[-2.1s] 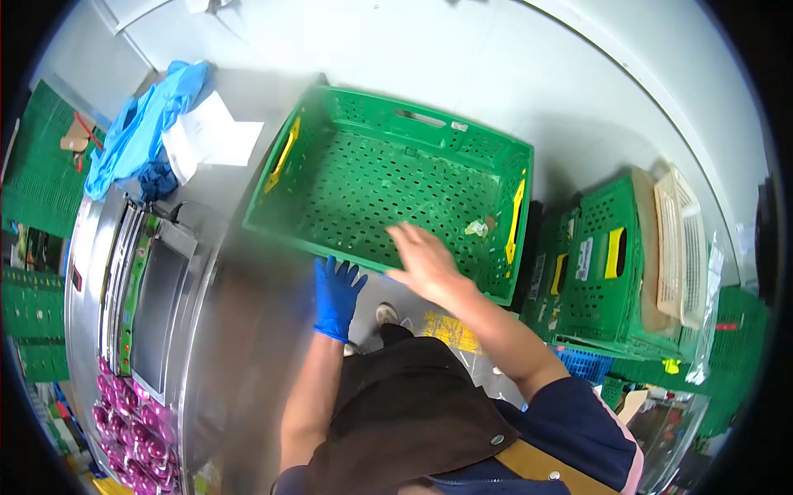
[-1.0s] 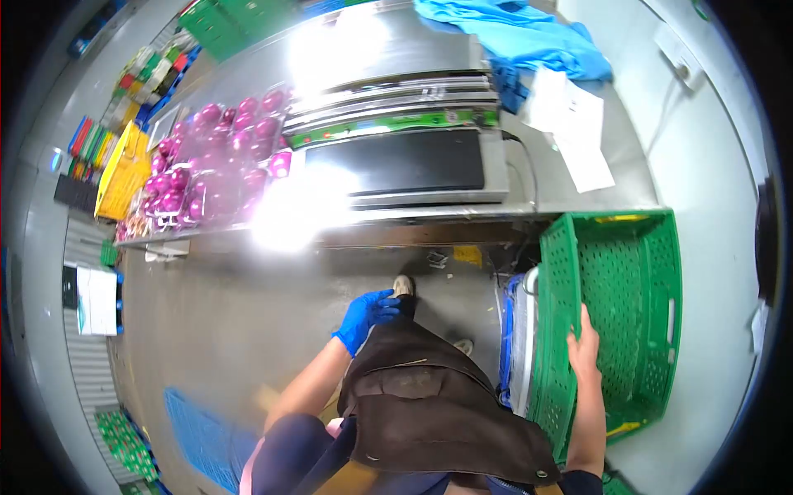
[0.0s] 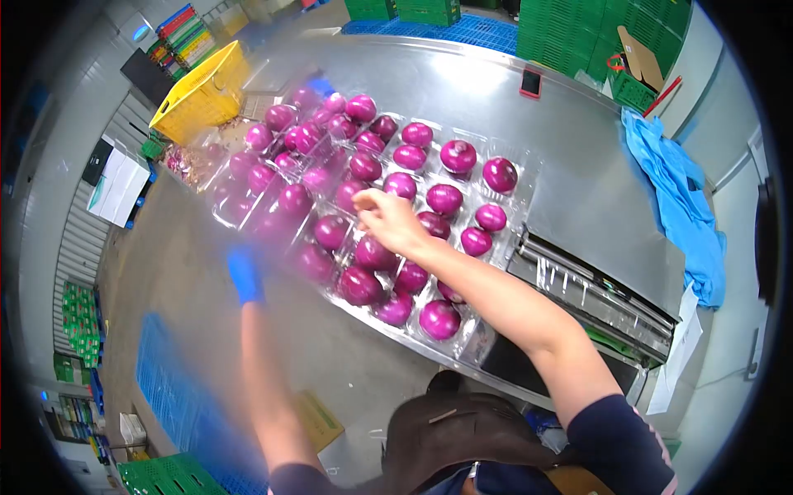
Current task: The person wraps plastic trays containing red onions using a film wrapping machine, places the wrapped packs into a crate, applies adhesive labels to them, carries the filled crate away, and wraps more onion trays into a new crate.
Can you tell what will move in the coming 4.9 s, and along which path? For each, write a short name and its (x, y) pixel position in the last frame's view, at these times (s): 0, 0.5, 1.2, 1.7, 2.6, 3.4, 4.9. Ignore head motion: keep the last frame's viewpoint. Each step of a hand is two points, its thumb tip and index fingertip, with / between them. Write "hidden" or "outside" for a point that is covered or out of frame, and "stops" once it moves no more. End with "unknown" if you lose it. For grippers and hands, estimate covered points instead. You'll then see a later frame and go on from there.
clear tray of two red onions: (280, 213) (278, 221) (601, 245) (635, 255) (584, 365) (499, 421) (620, 465)
clear plastic wrapping film: (582, 292) (582, 292) (582, 292) (574, 300) (577, 326) (577, 303) (577, 303)
left hand: (250, 244)/(252, 245) (258, 246)/(261, 249) (589, 225)/(587, 224) (553, 278)/(577, 277) (568, 322)/(561, 324) (504, 400)/(493, 398) (629, 397)/(623, 397)
right hand: (364, 214)/(358, 202) (322, 199)/(319, 189) (650, 283)/(647, 268) (655, 340)/(652, 332) (638, 352)/(630, 360) (553, 417)/(547, 417) (641, 455)/(638, 449)

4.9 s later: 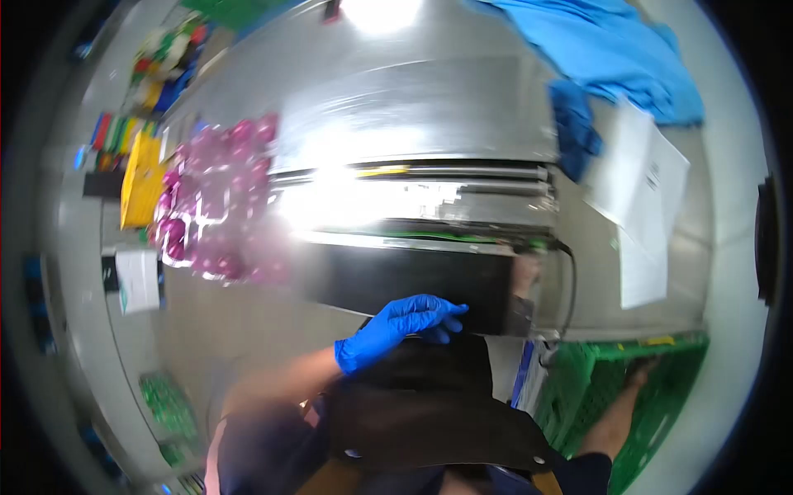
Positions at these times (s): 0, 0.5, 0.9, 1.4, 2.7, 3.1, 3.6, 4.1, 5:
clear tray of two red onions: hidden (232, 247) (235, 244) (244, 178) (323, 141) (348, 262) (365, 332) (360, 380) (623, 408)
clear plastic wrapping film: (403, 198) (403, 198) (403, 198) (403, 198) (379, 157) (404, 213) (407, 198) stops
left hand: (436, 313)/(455, 309) (223, 281)/(220, 275) (231, 277)/(237, 275) (223, 184)/(228, 188) (278, 132)/(292, 135) (296, 242)/(305, 244) (298, 287)/(295, 298) (353, 312)/(379, 324) (524, 398)/(532, 396)
right hand: (659, 357)/(657, 347) (542, 282)/(544, 264) (232, 226)/(230, 220) (263, 176)/(248, 134) (363, 101)/(394, 118) (388, 252)/(408, 257) (462, 320)/(468, 347) (357, 337)/(359, 346) (631, 435)/(622, 420)

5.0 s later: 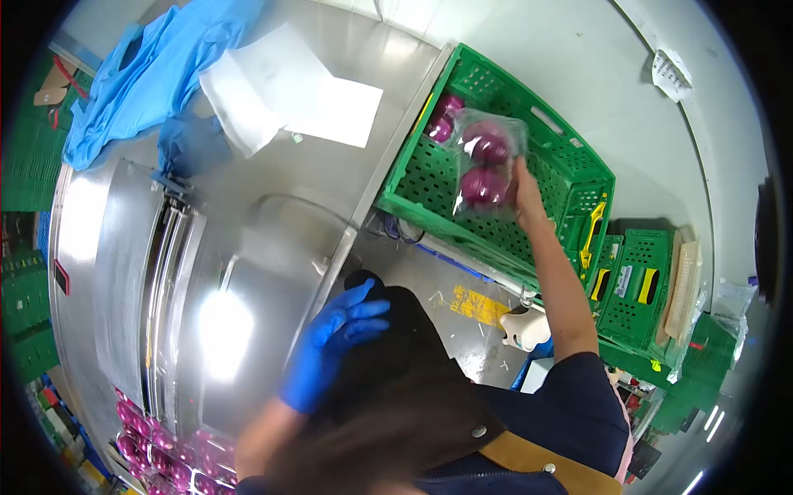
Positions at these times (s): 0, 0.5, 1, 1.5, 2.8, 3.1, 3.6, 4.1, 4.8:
clear tray of two red onions: (486, 163) (476, 135) stops
clear tray of two red onions: hidden hidden (215, 493) (215, 493) (107, 347) (108, 346) (108, 346) (173, 429) (303, 409)
clear plastic wrapping film: (190, 323) (190, 323) (190, 323) (190, 323) (190, 323) (190, 323) (116, 324) (199, 339) (200, 301)
left hand: (337, 312)/(368, 292) (301, 308)/(326, 296) outside outside (114, 376)/(113, 371) (148, 421)/(132, 402) (76, 417)/(67, 399) (156, 450)/(173, 446) (271, 437)/(276, 434)
right hand: (516, 159)/(496, 167) (492, 127)/(482, 133) (195, 266)/(198, 263) (196, 471)/(197, 468) (125, 329)/(135, 329) (158, 287)/(141, 305) (50, 302)/(44, 278) (145, 385)/(170, 382) (309, 345)/(332, 349)

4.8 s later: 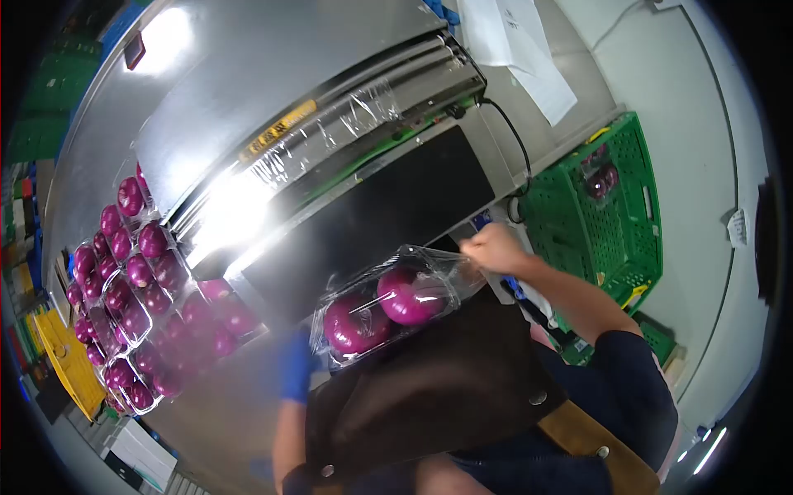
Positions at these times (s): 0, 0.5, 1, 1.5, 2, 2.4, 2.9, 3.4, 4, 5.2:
clear tray of two red onions: (384, 309) (429, 370) (559, 275) (622, 220) (611, 213) hidden hidden hidden hidden (614, 207)
clear tray of two red onions: (126, 309) (126, 309) (126, 309) (126, 309) (126, 309) (126, 309) (126, 309) (104, 300) (213, 89) (315, 257)
clear plastic wrapping film: (322, 139) (322, 139) (322, 139) (322, 139) (322, 139) (322, 139) (322, 139) (322, 139) (322, 139) (329, 177)
left hand: (305, 328)/(310, 326) (372, 282)/(382, 272) (551, 279)/(550, 254) (555, 228)/(550, 225) (505, 201)/(515, 205) (147, 354)/(145, 344) (152, 326)/(154, 325) (127, 336)/(131, 334) (167, 214)/(166, 181) (240, 276)/(243, 268)
right hand: (454, 244)/(468, 260) (412, 340)/(396, 331) (579, 241)/(551, 232) (633, 226)/(622, 234) (624, 211)/(628, 212) (513, 61)/(498, 45) (110, 284)/(103, 274) (104, 266)/(80, 249) (361, 59)/(313, 31) (349, 177)/(375, 192)

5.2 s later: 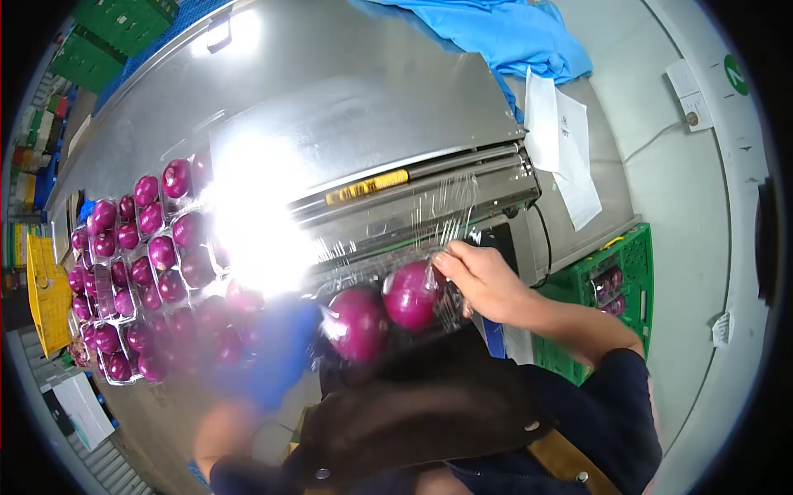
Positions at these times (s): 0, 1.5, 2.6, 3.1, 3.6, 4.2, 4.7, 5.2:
clear tray of two red onions: (384, 309) (499, 374) (600, 336) hidden hidden hidden hidden (610, 338)
clear tray of two red onions: (108, 357) (108, 357) (108, 357) (108, 357) (108, 357) (115, 353) (110, 349) (333, 134)
clear plastic wrapping film: (384, 235) hidden hidden (368, 212) stops
left hand: (305, 306)/(303, 298) (521, 353)/(525, 350) (560, 312)/(556, 317) (152, 350)/(152, 339) (132, 375)/(133, 373) (136, 378)/(136, 377) (121, 381)/(121, 380) (271, 168)/(275, 167)
right hand: (438, 256)/(447, 270) (561, 363)/(544, 341) (615, 344)/(617, 344) (543, 204)/(536, 189) (177, 345)/(173, 340) (113, 335)/(109, 320) (130, 330)/(119, 297) (399, 138)/(403, 107)

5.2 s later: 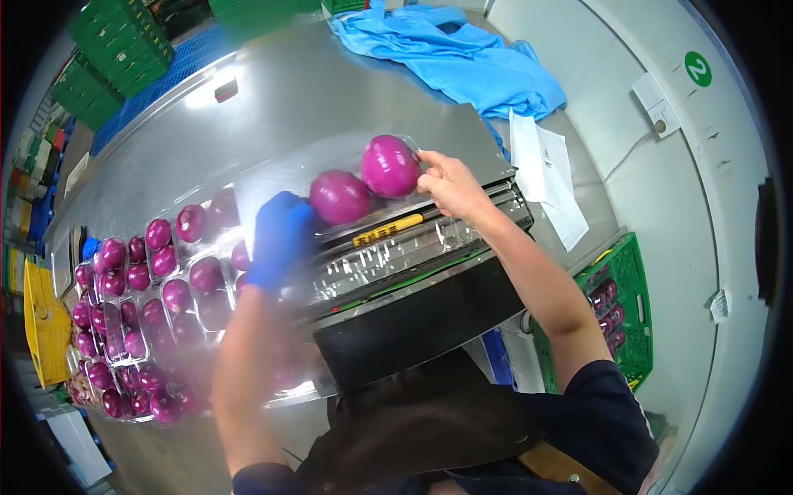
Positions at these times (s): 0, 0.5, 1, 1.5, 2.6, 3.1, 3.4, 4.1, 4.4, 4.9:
clear tray of two red onions: (364, 182) (375, 183) (378, 176) (377, 189) (424, 387) (483, 424) (523, 401) (637, 371) (626, 365) (612, 368)
clear plastic wrapping film: (396, 254) (396, 254) (395, 263) (363, 218) (400, 243) hidden hidden hidden hidden hidden
left hand: (305, 213)/(308, 212) (307, 238)/(307, 236) (286, 323)/(296, 304) (310, 202)/(309, 190) (356, 397)/(350, 392) (465, 346)/(469, 342) (543, 365)/(541, 356) (582, 341)/(575, 344) (580, 330)/(574, 338) (578, 333)/(571, 344)
right hand: (417, 184)/(415, 158) (436, 190)/(421, 168) (511, 234)/(501, 232) (412, 142)/(419, 155) (486, 345)/(495, 353) (454, 399)/(448, 399) (558, 364)/(539, 360) (635, 394)/(633, 383) (630, 381)/(625, 381) (614, 387)/(601, 377)

